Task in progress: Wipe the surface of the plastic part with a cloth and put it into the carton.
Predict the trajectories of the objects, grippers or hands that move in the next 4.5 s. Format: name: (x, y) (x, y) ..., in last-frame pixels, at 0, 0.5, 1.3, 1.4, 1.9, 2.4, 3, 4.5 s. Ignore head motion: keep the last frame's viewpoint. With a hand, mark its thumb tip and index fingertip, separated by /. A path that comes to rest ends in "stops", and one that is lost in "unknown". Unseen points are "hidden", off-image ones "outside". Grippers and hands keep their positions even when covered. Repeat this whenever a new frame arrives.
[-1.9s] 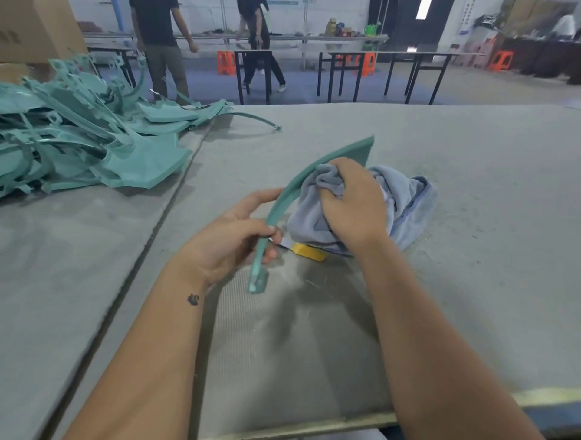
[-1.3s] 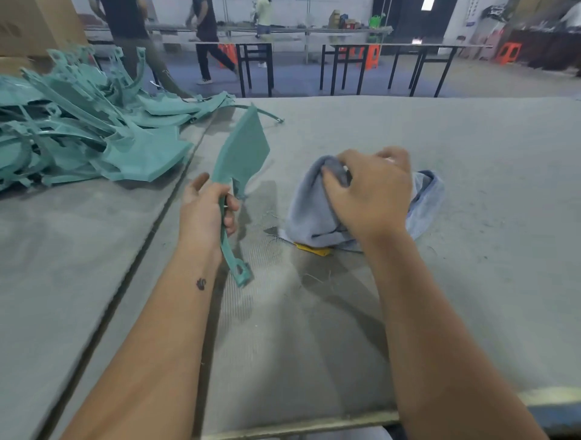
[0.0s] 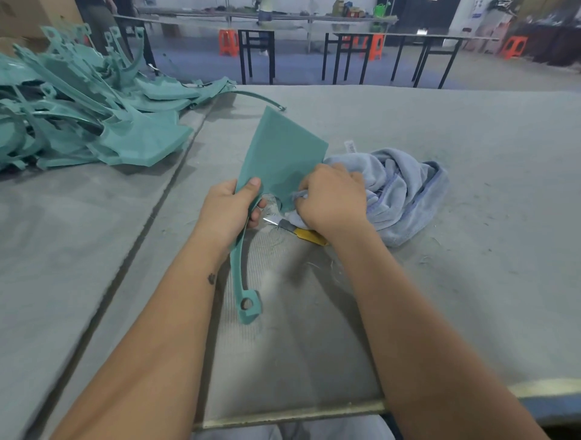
teal plastic part with curved arm: (271, 169) (267, 168) (264, 174) (250, 171) (267, 189) (272, 190) stops
left hand: (254, 178)/(261, 189) (253, 179)/(259, 190) (252, 187)/(254, 188) (241, 189)/(248, 185) (266, 202)/(266, 185) (276, 213)/(273, 187) (279, 212)/(280, 193) (276, 212)/(277, 198)
right hand: (301, 189)/(304, 193) (297, 187)/(301, 196) (318, 165)/(315, 181) (344, 155)/(336, 172) (317, 162)/(312, 162) (334, 169)/(322, 169) (333, 150)/(324, 147) (337, 159)/(326, 150)

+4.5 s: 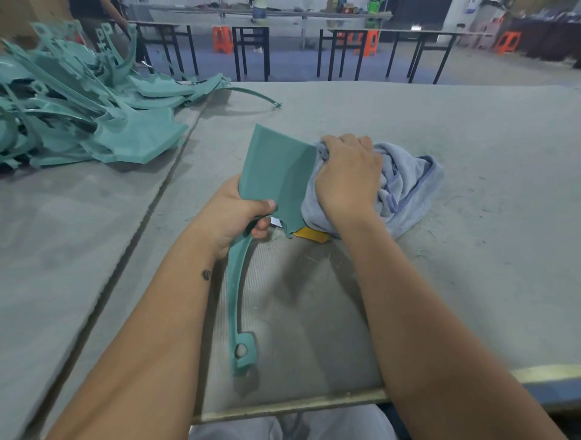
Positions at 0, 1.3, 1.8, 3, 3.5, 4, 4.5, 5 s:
teal plastic part with curved arm: (271, 183) (250, 192) (250, 195) (252, 183) (193, 142) (190, 160) (233, 141) (229, 166)
light blue-gray cloth: (383, 189) (362, 184) (358, 184) (360, 188) (375, 191) (364, 195) (366, 195) (378, 194)
left hand: (272, 207)/(273, 193) (223, 148)/(280, 170) (216, 147)/(279, 176) (225, 149)/(287, 181) (182, 152)/(190, 146) (221, 166)/(214, 160) (262, 165)/(273, 162) (252, 179)/(258, 169)
right hand: (332, 154)/(321, 145) (266, 160)/(255, 142) (265, 147)/(251, 140) (270, 204)/(254, 205) (308, 180)/(297, 177) (279, 195)/(268, 189) (275, 170)/(278, 174) (338, 149)/(339, 152)

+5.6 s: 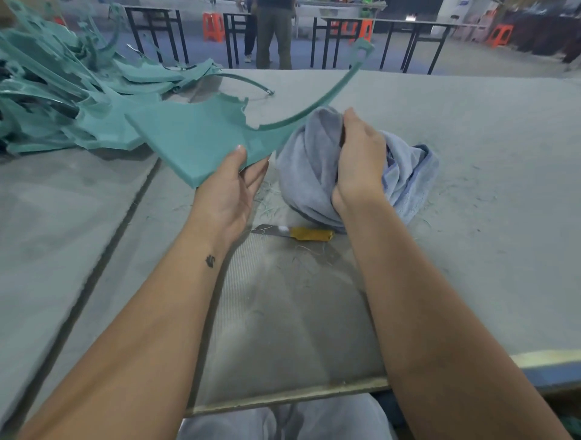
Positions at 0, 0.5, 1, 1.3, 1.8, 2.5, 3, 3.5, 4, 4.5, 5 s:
teal plastic part with curved arm: (213, 138) (213, 140) (212, 151) (209, 144) (191, 142) (195, 139) (196, 140) (185, 135) (181, 131) (193, 142) (197, 142)
left hand: (245, 148)/(252, 135) (248, 154)/(258, 141) (231, 168)/(236, 159) (236, 162)/(243, 149) (215, 162)/(221, 152) (214, 162)/(217, 152) (213, 161)/(217, 149) (206, 161)/(208, 150) (204, 158)/(207, 150) (207, 164)/(212, 158) (210, 163)/(217, 158)
right hand: (343, 116)/(327, 127) (298, 131)/(314, 150) (354, 110)/(347, 122) (312, 125)/(309, 150) (397, 115)/(376, 117) (401, 133)/(360, 140) (350, 119)/(340, 134) (362, 130)/(367, 115) (330, 138)/(319, 120) (380, 135)/(371, 132) (347, 130)/(343, 128)

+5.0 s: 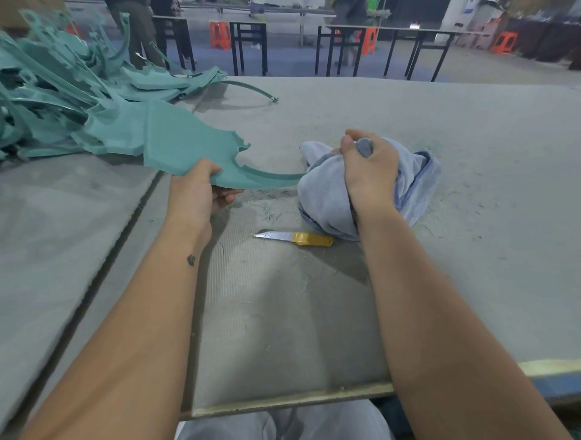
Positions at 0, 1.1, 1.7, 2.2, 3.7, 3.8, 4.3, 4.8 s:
teal plastic part with curved arm: (202, 148) (270, 159) (221, 152) (269, 198) (248, 208) (244, 220) (269, 204) (267, 199)
left hand: (214, 169)/(220, 164) (230, 169)/(234, 157) (208, 159)/(199, 139) (254, 186)/(266, 167) (228, 142)/(273, 163) (221, 142)/(273, 164) (249, 183)/(264, 169) (246, 179)/(261, 165)
right hand: (349, 137)/(344, 135) (331, 127)/(326, 146) (330, 134)/(322, 130) (290, 140)/(300, 135) (250, 163)/(252, 166) (237, 186)/(243, 190) (294, 175)/(293, 182) (316, 153)/(312, 158)

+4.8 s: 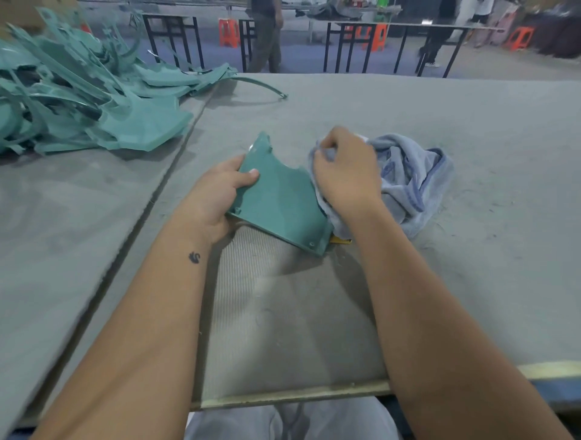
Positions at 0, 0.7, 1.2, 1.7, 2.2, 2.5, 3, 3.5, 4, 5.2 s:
teal plastic part with curved arm: (277, 195) (252, 153) (266, 156) (257, 147) (266, 137) (269, 153) (260, 138) (259, 141) (256, 135) (256, 149)
light blue-gray cloth: (386, 184) (380, 184) (383, 185) (383, 185) (382, 185) (382, 186) (381, 186) (379, 187) (368, 186) (377, 185)
left hand: (257, 174)/(271, 160) (257, 158)/(261, 144) (257, 149)/(256, 134) (242, 145)/(249, 135) (254, 140)/(264, 130) (261, 150)/(271, 142) (247, 141)/(256, 129) (248, 142)/(260, 132) (246, 140)/(258, 132) (232, 137)/(252, 135)
right hand: (327, 148)/(323, 154) (267, 160)/(273, 159) (308, 149)/(312, 149) (331, 138)/(331, 144) (321, 144)/(321, 150) (329, 145)/(327, 148) (320, 151)/(320, 158) (307, 159)/(307, 170) (266, 173)/(272, 182) (280, 188)/(275, 188)

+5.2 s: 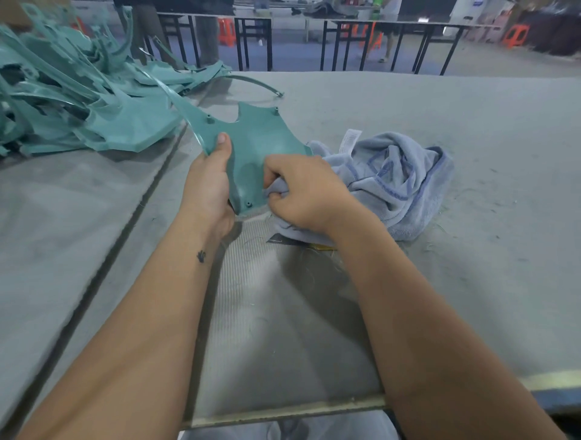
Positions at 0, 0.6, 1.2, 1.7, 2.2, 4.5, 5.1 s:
teal plastic part with curved arm: (251, 149) (249, 144) (259, 155) (253, 157) (243, 153) (238, 144) (335, 123)
light blue-gray cloth: (377, 186) (381, 185) (377, 186) (374, 186) (371, 181) (376, 201) (376, 201)
left hand: (224, 136)/(246, 134) (223, 133)/(242, 131) (244, 145)/(273, 143) (242, 142)/(280, 147) (199, 134)/(228, 140) (210, 140)/(265, 139) (317, 141)/(301, 129)
right hand: (276, 190)/(270, 190) (291, 176)/(283, 164) (279, 145)/(284, 145) (258, 140)/(271, 148) (392, 118)/(385, 128) (324, 134)/(321, 150) (436, 130)/(427, 160)

